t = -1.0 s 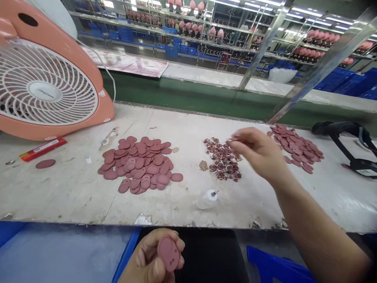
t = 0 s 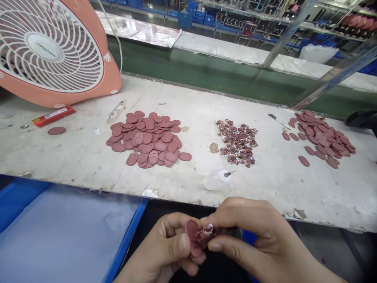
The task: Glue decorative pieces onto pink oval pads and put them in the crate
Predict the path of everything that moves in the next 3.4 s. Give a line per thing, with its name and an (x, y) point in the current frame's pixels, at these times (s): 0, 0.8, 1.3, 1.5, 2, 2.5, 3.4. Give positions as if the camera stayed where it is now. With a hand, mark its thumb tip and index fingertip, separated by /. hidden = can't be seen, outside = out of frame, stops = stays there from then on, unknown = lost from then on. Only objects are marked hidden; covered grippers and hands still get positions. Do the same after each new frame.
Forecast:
pink oval pad: (194, 237) (194, 233) (193, 230) (193, 231) (192, 229) (194, 226) (189, 225)
small red-and-white decorative piece: (206, 233) (203, 236) (200, 234) (199, 236) (199, 236) (201, 230) (195, 231)
left hand: (194, 237)/(199, 236) (194, 233)/(200, 235) (194, 230)/(200, 233) (194, 230)/(199, 232) (194, 226)/(201, 231) (197, 221)/(201, 229) (189, 220)/(195, 228)
right hand: (209, 241)/(195, 232) (211, 240)/(200, 244) (211, 236)/(203, 245) (210, 236)/(202, 247) (209, 235)/(199, 240) (210, 233)/(204, 240) (202, 236)/(193, 235)

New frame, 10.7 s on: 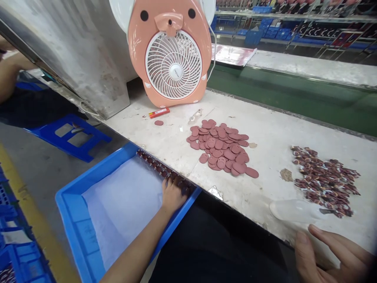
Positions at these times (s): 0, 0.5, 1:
left hand: (188, 188)/(185, 183) (168, 182)/(165, 180) (167, 171)/(162, 168)

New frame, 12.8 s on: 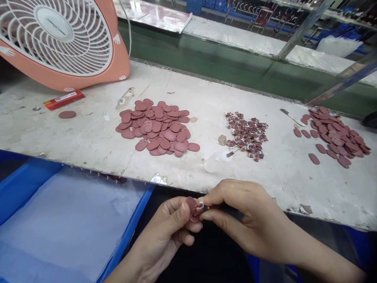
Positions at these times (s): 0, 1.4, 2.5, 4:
pink oval pad: (193, 209) (192, 203) (185, 199) (125, 190)
small red-and-white decorative piece: (200, 208) (198, 205) (190, 202) (115, 194)
left hand: (191, 203)/(196, 213) (192, 201)/(195, 208) (185, 197)/(189, 206) (115, 195)/(114, 197)
right hand: (206, 217)/(201, 215) (205, 210)/(202, 209) (197, 206)/(194, 205) unknown

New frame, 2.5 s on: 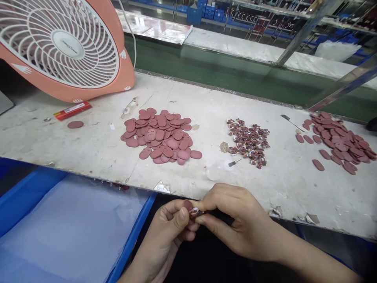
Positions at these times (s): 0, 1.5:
pink oval pad: (189, 208) (129, 198)
small red-and-white decorative piece: (194, 212) (120, 203)
left hand: (189, 207)/(193, 216) (120, 204)/(119, 206)

